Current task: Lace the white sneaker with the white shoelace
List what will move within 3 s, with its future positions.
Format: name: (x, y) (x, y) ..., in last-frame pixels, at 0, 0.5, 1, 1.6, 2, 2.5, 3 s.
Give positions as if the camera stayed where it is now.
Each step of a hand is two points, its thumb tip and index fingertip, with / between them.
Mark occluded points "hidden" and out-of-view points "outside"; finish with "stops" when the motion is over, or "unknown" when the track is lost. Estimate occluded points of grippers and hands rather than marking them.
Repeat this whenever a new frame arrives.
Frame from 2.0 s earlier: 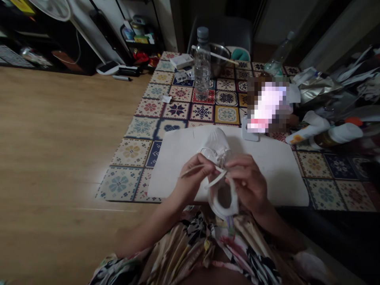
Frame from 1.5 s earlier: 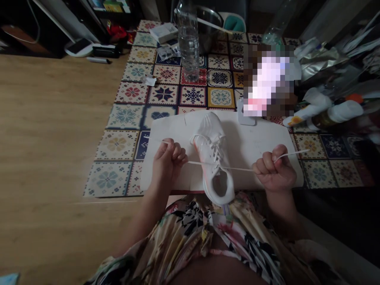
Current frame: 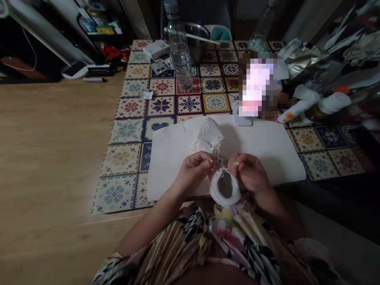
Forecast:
left hand: (215, 162)/(210, 166) (219, 171)/(217, 172) (222, 167)/(215, 167) (220, 169)/(220, 165) (219, 167)/(220, 166) (220, 166)/(218, 166) (211, 156)/(209, 153)
right hand: (239, 167)/(237, 170) (225, 165)/(220, 165) (221, 168)/(220, 168) (224, 168)/(220, 167) (222, 169)/(222, 170) (223, 169)/(216, 172) (224, 188)/(227, 190)

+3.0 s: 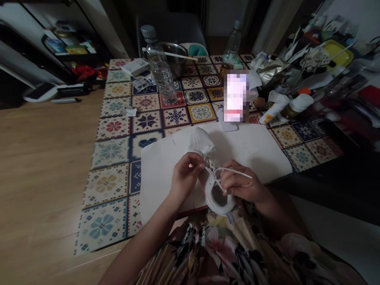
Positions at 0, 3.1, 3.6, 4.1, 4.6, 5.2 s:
white shoelace: (214, 172) hidden hidden (220, 183) (213, 168) (217, 173)

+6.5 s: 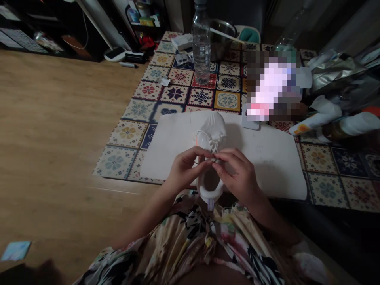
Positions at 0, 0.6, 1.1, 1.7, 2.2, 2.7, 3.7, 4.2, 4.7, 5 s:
white shoelace: (213, 157) (214, 160) (211, 162) (208, 159) (211, 176) (210, 167) (212, 162) (215, 170) (217, 168) (214, 166)
white sneaker: (211, 154) (211, 154) (211, 157) (210, 158) (210, 157) (210, 156) (206, 164) stops
left hand: (212, 163)/(211, 160) (215, 159)/(210, 162) (208, 146)/(203, 151) (206, 156)/(203, 155) (211, 170)/(208, 164) (214, 173)/(210, 171) (162, 183)/(162, 183) (217, 178)/(217, 176) (218, 183)/(216, 184) (217, 182)/(213, 182)
right hand: (215, 164)/(212, 159) (214, 165)/(213, 161) (215, 178)/(218, 182) (211, 171)/(209, 159) (221, 220)/(212, 224) (218, 170)/(211, 168) (303, 153)/(286, 153) (220, 180)/(214, 181) (227, 173)/(226, 168) (223, 181)/(216, 183)

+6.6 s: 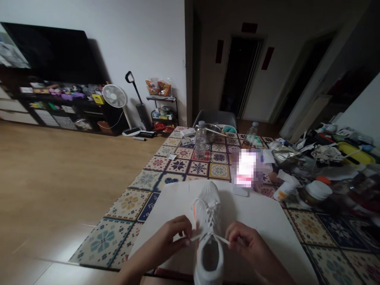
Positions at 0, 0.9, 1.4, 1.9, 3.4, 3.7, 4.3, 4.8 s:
white shoelace: (210, 230) (209, 226) (211, 224) (212, 226) (215, 239) (213, 238) (212, 235) (214, 228)
white sneaker: (208, 230) (208, 230) (208, 230) (208, 230) (212, 237) (213, 237) (213, 228) (214, 231)
left hand: (193, 240)/(190, 246) (213, 232)/(207, 231) (213, 232)/(204, 234) (213, 231)/(207, 233) (211, 241)/(208, 239) (208, 238)/(211, 243) (209, 244)/(204, 250) (168, 229)/(165, 240)
right hand: (227, 243)/(230, 250) (208, 232)/(210, 233) (213, 234)/(208, 228) (211, 235)/(211, 237) outside (219, 240)/(214, 237) (213, 242)/(215, 246) (259, 216)/(255, 228)

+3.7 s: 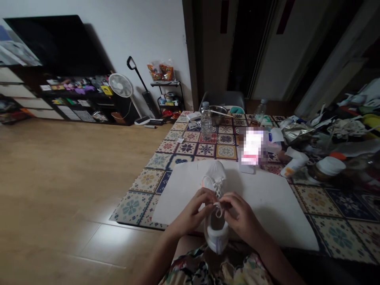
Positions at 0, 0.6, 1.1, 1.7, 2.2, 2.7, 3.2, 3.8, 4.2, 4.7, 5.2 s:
white shoelace: (218, 205) (217, 203) (218, 197) (219, 206) (220, 206) (214, 200) (215, 200) (217, 201) (217, 201) (217, 201) (217, 194)
left hand: (213, 205)/(216, 209) (214, 209)/(210, 214) (177, 197)/(176, 206) (223, 217)/(221, 205) (224, 217)/(222, 219) (217, 208)/(216, 212) (215, 200)/(210, 205) (185, 183)/(183, 190) (206, 205)/(202, 211) (202, 203)/(199, 209) (214, 199)/(213, 205)
right hand: (223, 207)/(218, 205) (218, 209)/(219, 212) (260, 187)/(256, 197) (225, 216)/(217, 215) (225, 209)/(222, 214) (220, 210)/(216, 214) (220, 209)/(214, 211) (256, 200)/(254, 211) (227, 206)/(227, 208) (233, 209)/(232, 212) (219, 197)/(216, 199)

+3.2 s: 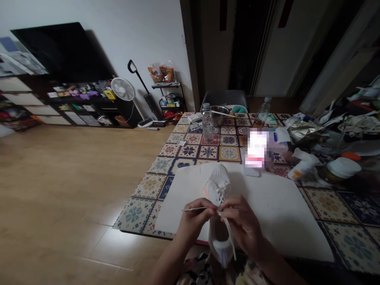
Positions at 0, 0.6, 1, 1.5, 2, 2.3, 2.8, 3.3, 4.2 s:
white shoelace: (220, 209) (221, 208) (221, 208) (221, 210) (221, 201) stops
left hand: (219, 209)/(214, 213) (188, 190)/(186, 196) (210, 213)/(206, 218) (205, 212)/(203, 217) (218, 207)/(217, 212) (222, 208)/(221, 198) (224, 208)/(216, 209) (224, 212)/(216, 212) (223, 207)/(218, 209)
right hand: (225, 219)/(219, 221) (263, 208)/(261, 220) (233, 214)/(232, 215) (239, 218)/(238, 221) (223, 205)/(220, 206) (223, 208)/(222, 211) (223, 208)/(221, 211) (223, 205)/(224, 208) (225, 205)/(222, 208)

